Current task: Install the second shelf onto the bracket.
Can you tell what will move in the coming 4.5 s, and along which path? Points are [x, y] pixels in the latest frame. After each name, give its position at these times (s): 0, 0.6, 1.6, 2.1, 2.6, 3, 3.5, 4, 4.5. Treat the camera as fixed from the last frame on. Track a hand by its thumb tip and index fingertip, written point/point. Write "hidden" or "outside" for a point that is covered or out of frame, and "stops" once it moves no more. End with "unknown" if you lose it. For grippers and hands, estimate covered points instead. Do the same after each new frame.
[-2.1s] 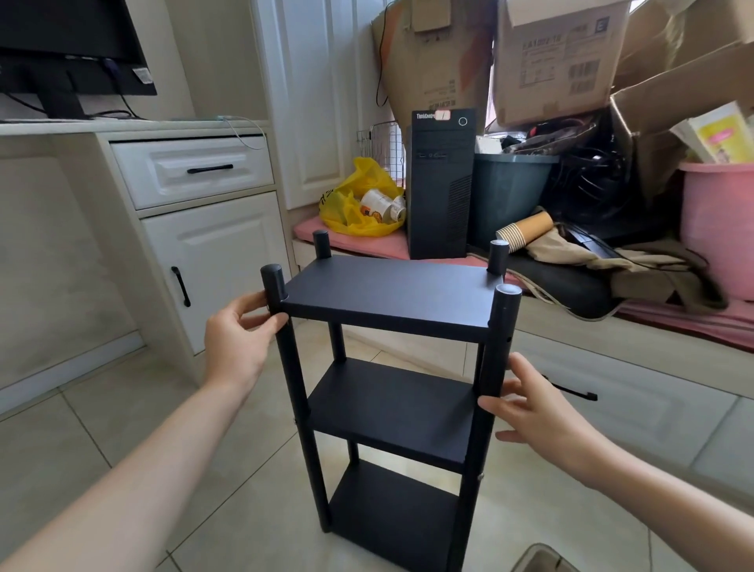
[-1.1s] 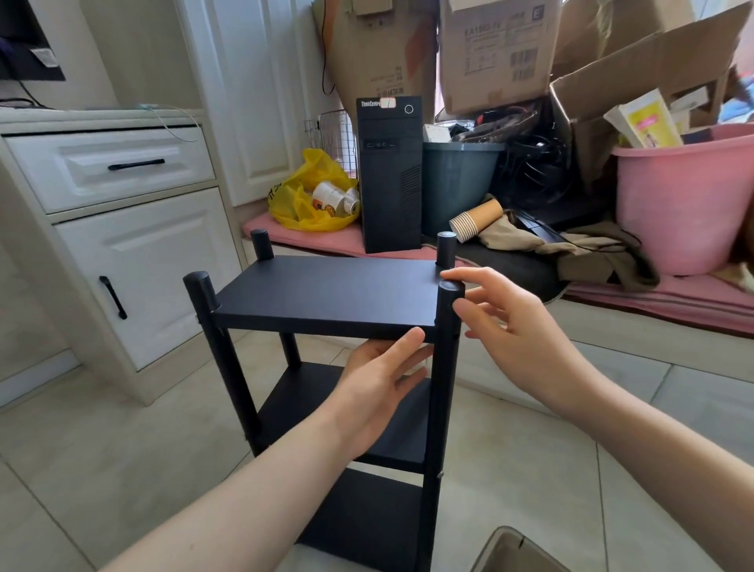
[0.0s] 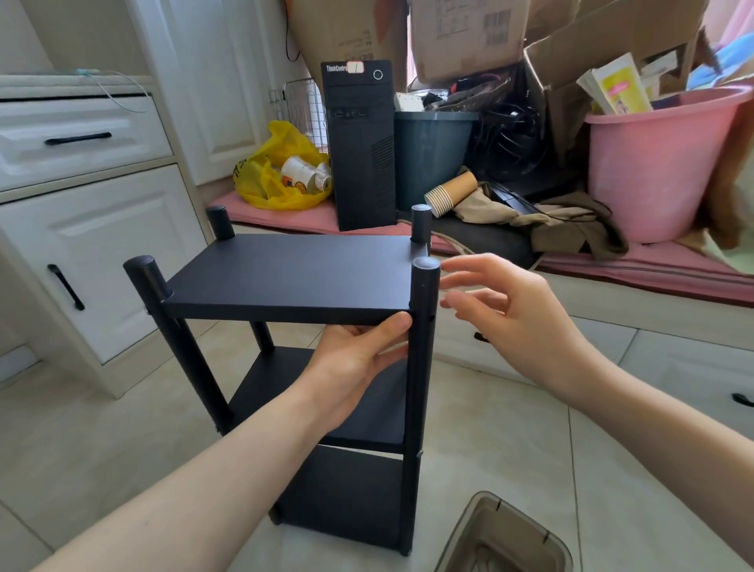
black three-tier shelf rack: [330, 395] [332, 400] [339, 410] [342, 407] [348, 401] [349, 401] [345, 401] [331, 411] [324, 411]
silver bolt: hidden outside outside outside [447, 566] hidden hidden hidden [417, 552]
left hand: [406, 314]/[417, 301] [410, 323]/[415, 306] [411, 335]/[416, 318] [411, 335]/[419, 324] [408, 332]/[419, 322] [408, 331]/[417, 323] [405, 333]/[417, 322] [409, 334]/[415, 315] [408, 334]/[415, 314]
right hand: [449, 295]/[438, 266] [473, 498]/[475, 495] outside/[441, 564] outside/[451, 568] outside outside outside [465, 518]/[460, 525] [448, 472]/[439, 465]

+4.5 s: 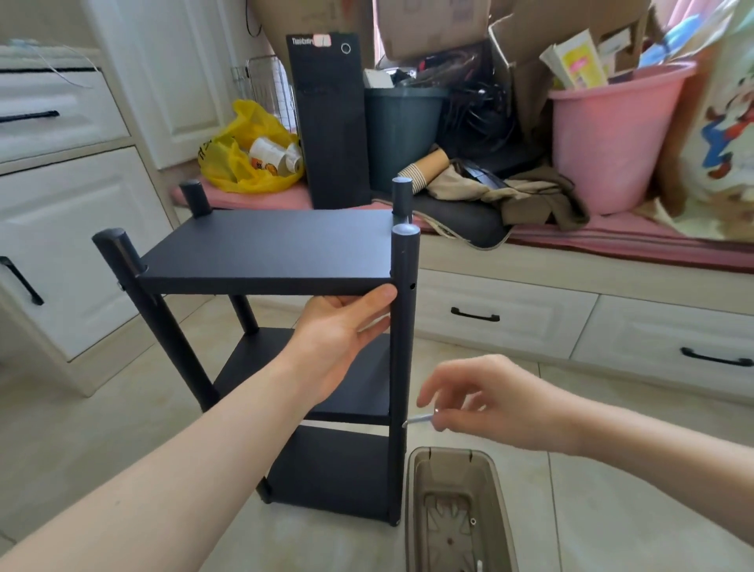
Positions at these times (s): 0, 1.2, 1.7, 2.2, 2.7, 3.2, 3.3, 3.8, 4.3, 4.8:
silver bolt: [419, 419] [428, 287] [417, 279] [413, 275] stops
left hand: [390, 293]/[396, 277] [390, 293]/[390, 280] [390, 292]/[392, 284] [389, 286]/[393, 280] [389, 283]/[393, 279] [388, 284]/[395, 280] [389, 283]/[396, 279] [389, 278]/[394, 273] [391, 276]/[391, 267] [384, 272]/[356, 276]
right hand: [434, 420]/[425, 414] [439, 319]/[439, 303] [421, 301]/[418, 287] [416, 294]/[413, 283] [412, 291]/[411, 281] [413, 289]/[416, 283] [416, 288]/[415, 284] [416, 282]/[415, 282] [409, 274]/[410, 246] [411, 273]/[402, 236]

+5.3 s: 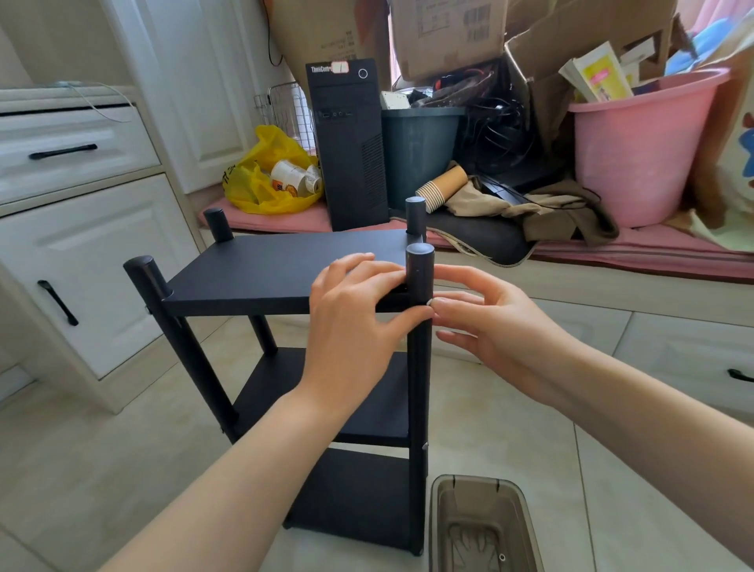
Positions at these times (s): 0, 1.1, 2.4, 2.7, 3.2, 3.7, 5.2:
black three-tier shelf rack: [330, 395] [338, 396] [376, 388] [371, 388] [352, 400] [328, 395] [267, 407]
silver bolt: [430, 303] [427, 302] [424, 300] [423, 301] [427, 303] [429, 300] [142, 390]
left hand: [425, 304]/[404, 270] [427, 297]/[414, 270] [421, 294]/[407, 275] [420, 294]/[408, 278] [425, 298]/[411, 275] [423, 297]/[408, 271] [137, 396]/[149, 401]
right hand: [428, 306]/[420, 271] [462, 334]/[446, 350] [492, 557]/[489, 549] [488, 544]/[480, 541] [454, 432]/[450, 432] [430, 366]/[412, 376] [256, 346]/[259, 349]

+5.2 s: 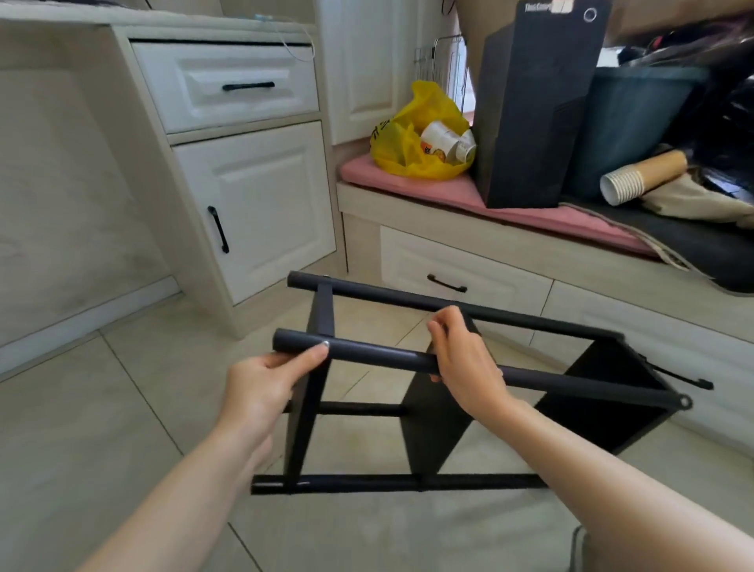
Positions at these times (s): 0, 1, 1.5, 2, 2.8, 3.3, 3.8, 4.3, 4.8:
black three-tier shelf rack: [442, 399] [476, 455] [470, 445] [454, 436] [459, 439] stops
silver bolt: [325, 343] [358, 505] [359, 497] [357, 493] [357, 515] [356, 520] [358, 518] [358, 514] [358, 529]
left hand: [328, 351]/[323, 355] [361, 503]/[333, 504] [367, 497]/[336, 496] [364, 496]/[332, 495] [363, 508]/[333, 508] [363, 513]/[329, 511] [366, 520]/[339, 498] [367, 506]/[356, 446] [368, 519]/[357, 461]
right hand: [428, 324]/[429, 327] [448, 438]/[453, 442] [372, 393]/[374, 395] [344, 371]/[350, 376] [343, 382]/[352, 387] [344, 386]/[351, 390] [344, 387]/[353, 391] [341, 390]/[350, 393] [363, 424]/[362, 426]

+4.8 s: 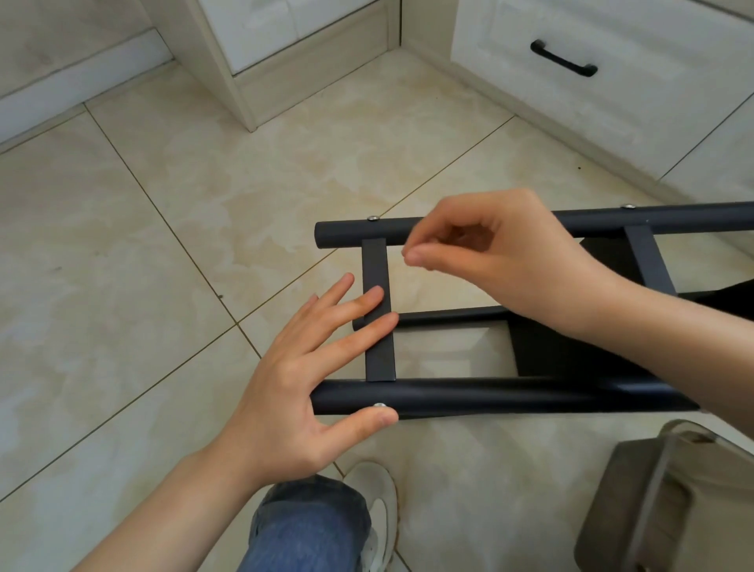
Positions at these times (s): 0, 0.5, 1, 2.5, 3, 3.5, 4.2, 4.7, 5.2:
right hand: [406, 256]/[404, 258] [397, 350]/[389, 353] [381, 364]/[378, 379] [373, 375]/[377, 393] [381, 375]/[376, 385] [371, 376]/[372, 393] [375, 379]/[378, 391] [377, 381]/[380, 389] [381, 382]/[385, 390]

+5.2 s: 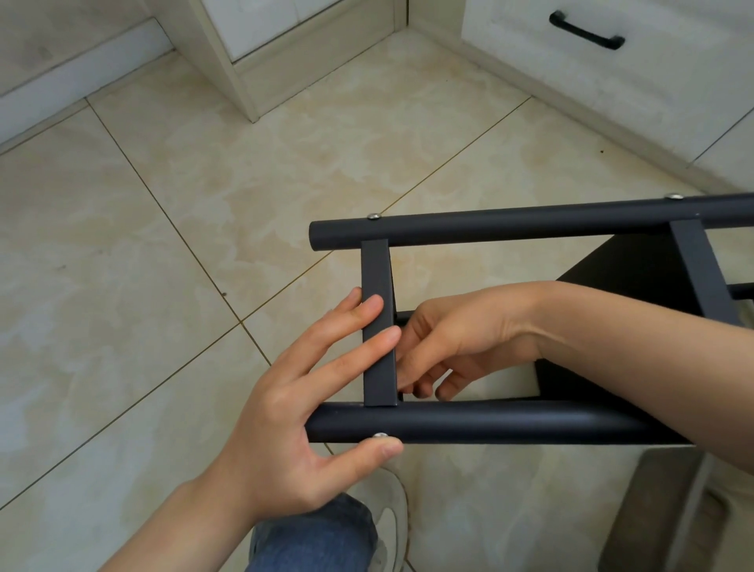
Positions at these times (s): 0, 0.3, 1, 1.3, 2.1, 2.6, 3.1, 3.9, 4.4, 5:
black three-tier shelf rack: [627, 320] [626, 321] [627, 319] [627, 317] [626, 316] [627, 317] [628, 316] [624, 315] [642, 333] [686, 346]
silver bolt: [381, 435] [379, 436] [381, 433] [382, 432] [382, 430] [382, 430] [382, 429] [382, 428] [383, 415] hidden
left hand: [405, 415]/[395, 324] [402, 415]/[389, 326] [405, 415]/[387, 325] [406, 412]/[390, 324] [406, 412]/[387, 319] [407, 411]/[397, 324] [407, 411]/[391, 322] [410, 411]/[398, 322] [402, 433]/[356, 311] [396, 374]/[359, 289]
right hand: [387, 392]/[391, 401] [380, 391]/[389, 403] [378, 392]/[391, 401] [388, 391]/[397, 403] [386, 388]/[393, 402] [385, 387]/[389, 400] [383, 385]/[383, 400] [385, 380]/[382, 400] [440, 387]/[419, 393] [530, 373]/[481, 341]

